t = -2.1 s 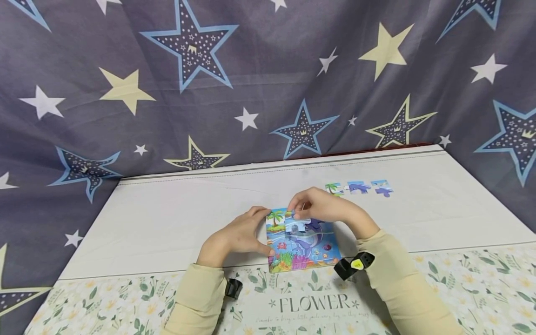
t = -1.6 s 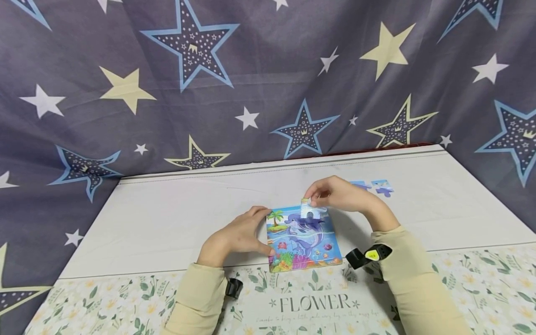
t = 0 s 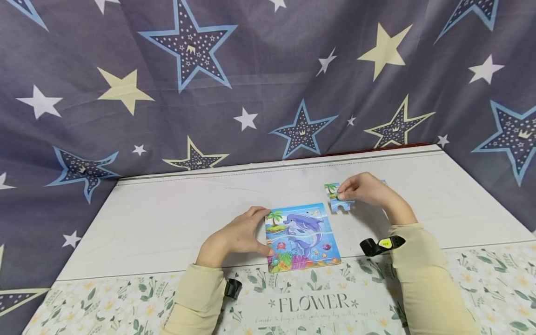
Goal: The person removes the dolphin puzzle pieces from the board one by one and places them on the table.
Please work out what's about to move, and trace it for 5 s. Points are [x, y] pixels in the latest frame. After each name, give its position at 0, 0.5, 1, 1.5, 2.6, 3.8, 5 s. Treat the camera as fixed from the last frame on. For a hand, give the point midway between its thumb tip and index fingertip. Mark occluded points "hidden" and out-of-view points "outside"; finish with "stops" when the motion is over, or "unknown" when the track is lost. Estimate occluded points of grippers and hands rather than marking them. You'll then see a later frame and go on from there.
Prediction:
right hand: [333, 195] [332, 199] [332, 201] [332, 200] [322, 192] [304, 205] [290, 228]

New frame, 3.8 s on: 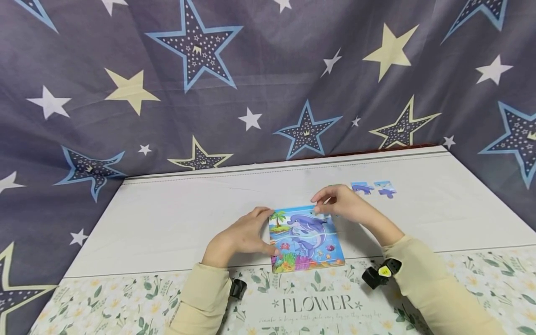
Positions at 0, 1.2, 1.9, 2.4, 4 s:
right hand: [308, 206] [294, 229] [295, 231] [294, 230] [297, 220]

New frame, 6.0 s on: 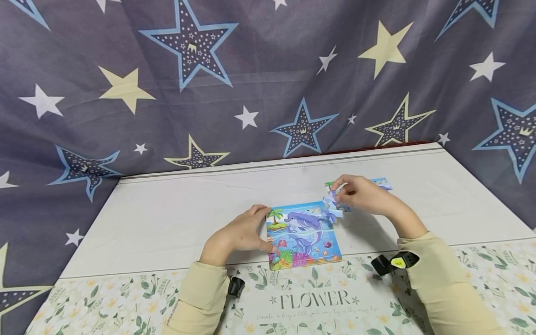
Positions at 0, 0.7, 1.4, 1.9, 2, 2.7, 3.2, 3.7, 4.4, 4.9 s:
dolphin body puzzle piece: [332, 207] [343, 202] [357, 198] stops
right hand: [328, 195] [338, 190] [351, 186] [355, 189] [355, 190] [354, 195] [354, 192] [344, 190] [327, 201] [316, 213]

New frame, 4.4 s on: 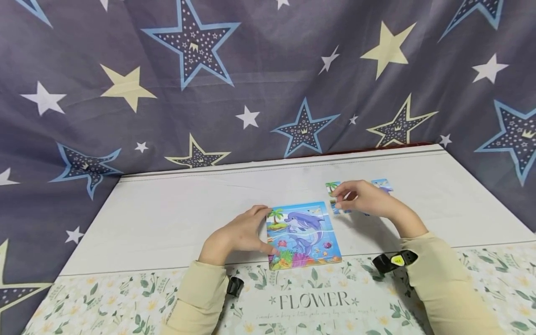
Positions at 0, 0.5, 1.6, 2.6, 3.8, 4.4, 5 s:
blue and purple wave puzzle piece: [323, 229] [323, 229] [320, 228] [317, 227] [316, 228] [326, 221] [341, 205]
right hand: [327, 202] [316, 214] [307, 228] [306, 228] [308, 225] [316, 217] [333, 205]

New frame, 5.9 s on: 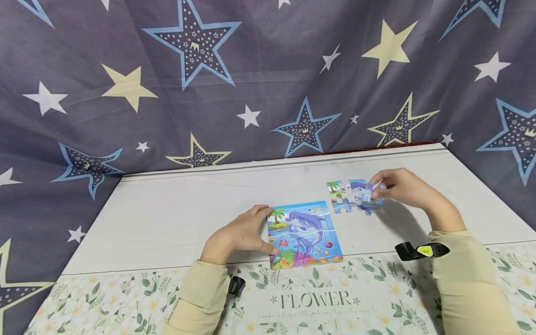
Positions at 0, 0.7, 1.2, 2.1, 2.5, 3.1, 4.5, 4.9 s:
blue and purple wave puzzle piece: [374, 195] [385, 195] [388, 198] stops
right hand: [363, 191] [375, 189] [379, 191] [384, 197] [384, 195] [358, 192] [294, 220] [286, 232]

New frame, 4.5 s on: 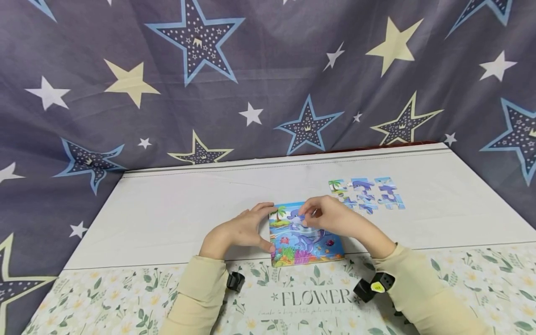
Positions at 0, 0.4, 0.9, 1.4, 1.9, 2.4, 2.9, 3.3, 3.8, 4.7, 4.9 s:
crab and coral puzzle piece: [285, 251] [285, 251] [285, 250] [284, 251] [285, 250] [286, 248] [286, 246] [286, 245] [297, 237] [328, 218] [334, 213]
right hand: [296, 219] [288, 230] [282, 241] [280, 244] [281, 242] [281, 242] [281, 237] [280, 234] [290, 227] [323, 207] [327, 204]

